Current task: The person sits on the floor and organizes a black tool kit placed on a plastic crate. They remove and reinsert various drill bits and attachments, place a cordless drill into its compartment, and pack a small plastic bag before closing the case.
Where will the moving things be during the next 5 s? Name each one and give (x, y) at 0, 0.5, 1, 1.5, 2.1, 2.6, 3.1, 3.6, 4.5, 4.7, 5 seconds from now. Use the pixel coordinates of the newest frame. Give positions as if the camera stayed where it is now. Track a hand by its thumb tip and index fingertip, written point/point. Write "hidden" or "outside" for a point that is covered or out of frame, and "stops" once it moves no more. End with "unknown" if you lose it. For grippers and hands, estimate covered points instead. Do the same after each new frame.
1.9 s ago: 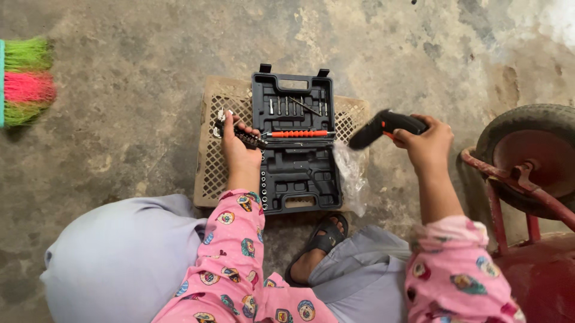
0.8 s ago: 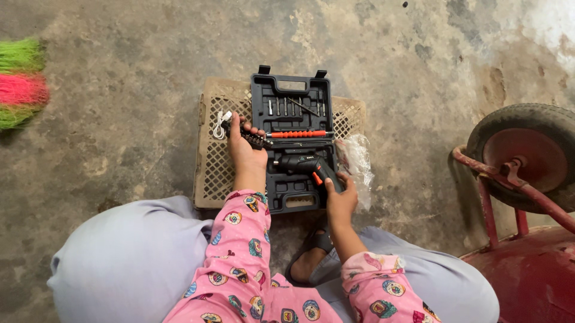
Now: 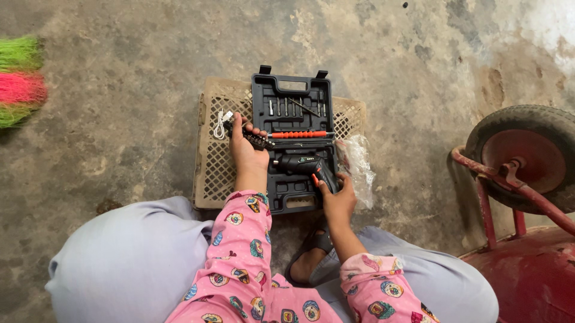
small plastic bag with red strip: (355, 156) (355, 156) (355, 156) (355, 156) (355, 156) (355, 156) (355, 156) (355, 156) (376, 139) (353, 139) (377, 142)
right hand: (321, 182)/(339, 174) (322, 186)/(339, 177) (323, 184)/(338, 177) (336, 180)/(342, 174) (316, 182)/(329, 166) (315, 181)/(325, 156) (309, 178)/(321, 155) (326, 171)/(330, 160) (379, 144)/(378, 139) (362, 146)/(359, 139) (377, 148)/(380, 143)

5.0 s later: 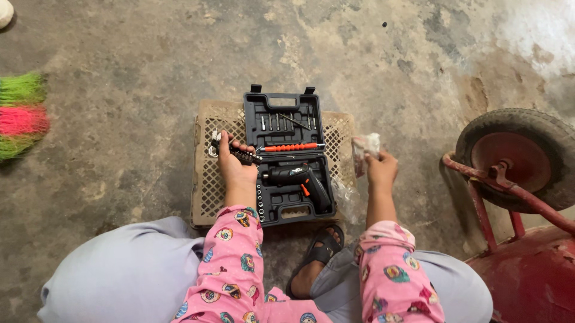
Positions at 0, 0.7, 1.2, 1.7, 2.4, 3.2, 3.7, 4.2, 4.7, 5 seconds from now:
white USB cable: (213, 144) (213, 144) (213, 144) (213, 144) (239, 139) (269, 132) (271, 134) stops
small plastic bag with red strip: (365, 151) (355, 152) (347, 153) stops
long metal drill bit: (294, 121) (294, 121) (290, 125) (295, 129) (301, 134) stops
black bit holder strip: (243, 155) (244, 156) (226, 154) (259, 141) (197, 136) (213, 134) (248, 132) (289, 192) (284, 196) (284, 197)
left hand: (221, 133)/(229, 139) (224, 134)/(231, 140) (209, 137)/(216, 142) (262, 127)/(270, 123) (174, 129)/(183, 126) (190, 125)/(201, 124) (223, 121)/(236, 112) (232, 123)/(237, 127) stops
right hand: (366, 157)/(369, 152) (323, 135)/(324, 131) (305, 132)/(305, 128) (282, 137)/(280, 134) (231, 139)/(226, 130) (288, 137)/(285, 128) (268, 141)/(267, 133) (302, 192)/(301, 187) (297, 196)/(294, 191) (299, 195)/(294, 192)

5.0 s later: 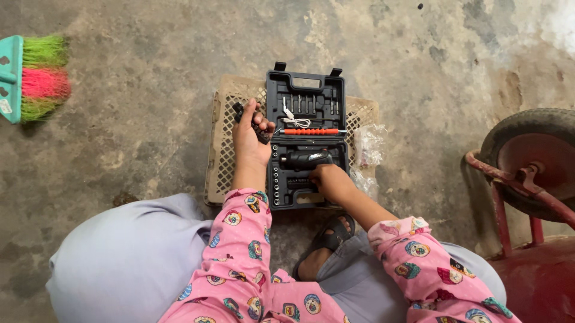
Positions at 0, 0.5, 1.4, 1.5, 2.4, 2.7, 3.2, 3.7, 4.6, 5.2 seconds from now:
small plastic bag with red strip: (369, 145) (369, 145) (369, 145) (369, 145) (369, 145) (369, 145) (369, 145) (369, 145) (358, 141) (344, 125)
black bit holder strip: (258, 130) (258, 130) (304, 138) (309, 140) (308, 177) (302, 172) hidden hidden hidden hidden
black bit holder strip: (262, 136) (262, 136) (298, 145) (302, 149) (277, 139) (281, 138) (332, 146) (312, 187) stops
left hand: (250, 101)/(255, 107) (252, 101)/(257, 107) (292, 116)/(312, 114) (298, 121)/(318, 116) (256, 115)/(272, 105) (259, 115)/(280, 108) (314, 144)/(314, 139) (291, 179)/(287, 178) (279, 146)/(276, 157) (315, 141)/(320, 136)
right hand: (315, 180)/(310, 177) (309, 179)/(313, 174) (317, 138)/(313, 136) (314, 141)/(312, 140) (311, 178)/(309, 175) (309, 168)/(311, 161) (336, 148)/(330, 144) (313, 178)/(312, 171) (352, 148)/(378, 135) (366, 126)/(360, 122)

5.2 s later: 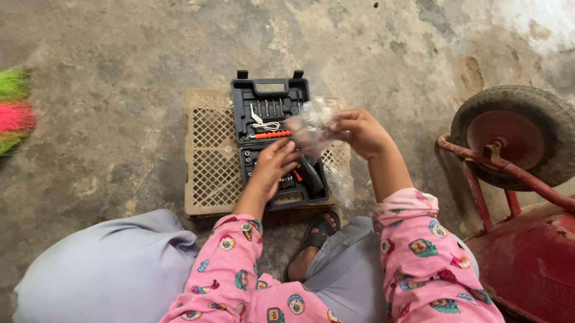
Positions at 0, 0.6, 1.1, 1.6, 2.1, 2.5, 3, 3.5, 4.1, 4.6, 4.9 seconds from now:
small plastic bag with red strip: (313, 126) (285, 125) (287, 125) (291, 139) (291, 140) (290, 139) (296, 139) (275, 138) (290, 145) (267, 140) (270, 144)
clear plastic wrapper: (340, 183) (340, 183) (340, 183) (340, 183) (340, 183) (340, 183) (340, 183) (340, 183) (351, 158) (295, 146) (275, 147)
left hand: (288, 145)/(294, 139) (267, 137)/(270, 128) (285, 139)/(286, 128) (284, 137)/(281, 132) (287, 139)/(283, 127) (289, 139)/(284, 123) (300, 148)/(294, 128) (282, 140)/(274, 125) (293, 147)/(282, 131) (280, 143)/(271, 137) (262, 146)/(272, 140)
right hand: (334, 125)/(329, 122) (312, 137)/(313, 126) (282, 141)/(291, 121) (302, 132)/(296, 123) (303, 131)/(296, 129) (298, 135)/(294, 129) (306, 131)/(320, 127) (335, 148)/(341, 149) (363, 149)/(352, 139) (305, 149)/(306, 140) (274, 152)/(270, 143)

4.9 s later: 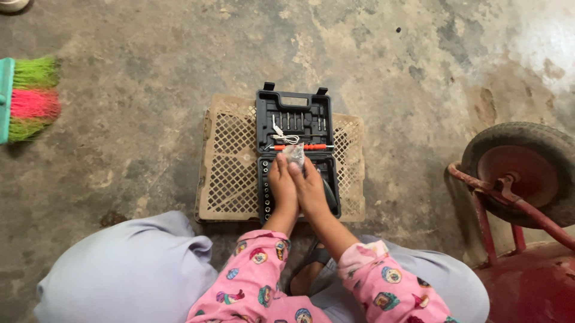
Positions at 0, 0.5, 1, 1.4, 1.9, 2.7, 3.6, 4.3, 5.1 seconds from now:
black tool case: (296, 154) (296, 154) (300, 156) (296, 157) (298, 156) (298, 155) (315, 173) (320, 195) (309, 182)
small plastic bag with red strip: (294, 155) (316, 120) (304, 129) (309, 131) (311, 133) (307, 129) (313, 155) hidden hidden
left hand: (280, 155)/(290, 149) (259, 136)/(241, 134) (274, 119)/(256, 103) (259, 114)/(256, 103) (281, 117)/(252, 89) (297, 122)/(253, 86) (299, 147)/(281, 126) (288, 201)/(284, 185) (304, 223)/(310, 190)
right hand: (293, 162)/(289, 153) (320, 124)/(321, 121) (307, 131)/(317, 114) (298, 141)/(310, 134) (324, 147)/(327, 141) (312, 145)/(347, 136) (353, 168)/(329, 165) (361, 195)/(355, 197) (341, 197)/(342, 207)

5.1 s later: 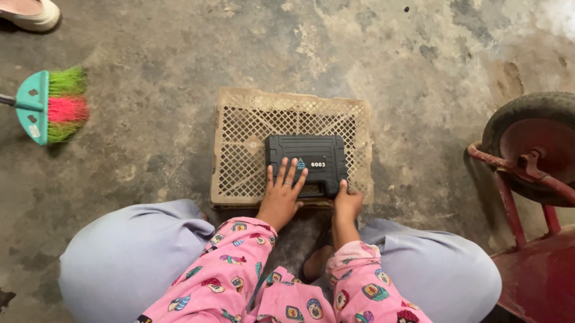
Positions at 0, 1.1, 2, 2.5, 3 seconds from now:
black tool case: (307, 165) (306, 157) (299, 142) (296, 132) (293, 138)
left hand: (302, 204)/(305, 171) (298, 186)/(294, 185) (279, 148)/(282, 117) (278, 137)/(273, 111) (276, 158)/(266, 142)
right hand: (343, 180)/(346, 191) (345, 188)/(339, 178) (313, 158)/(323, 142) (312, 145)/(320, 130) (302, 172)/(307, 161)

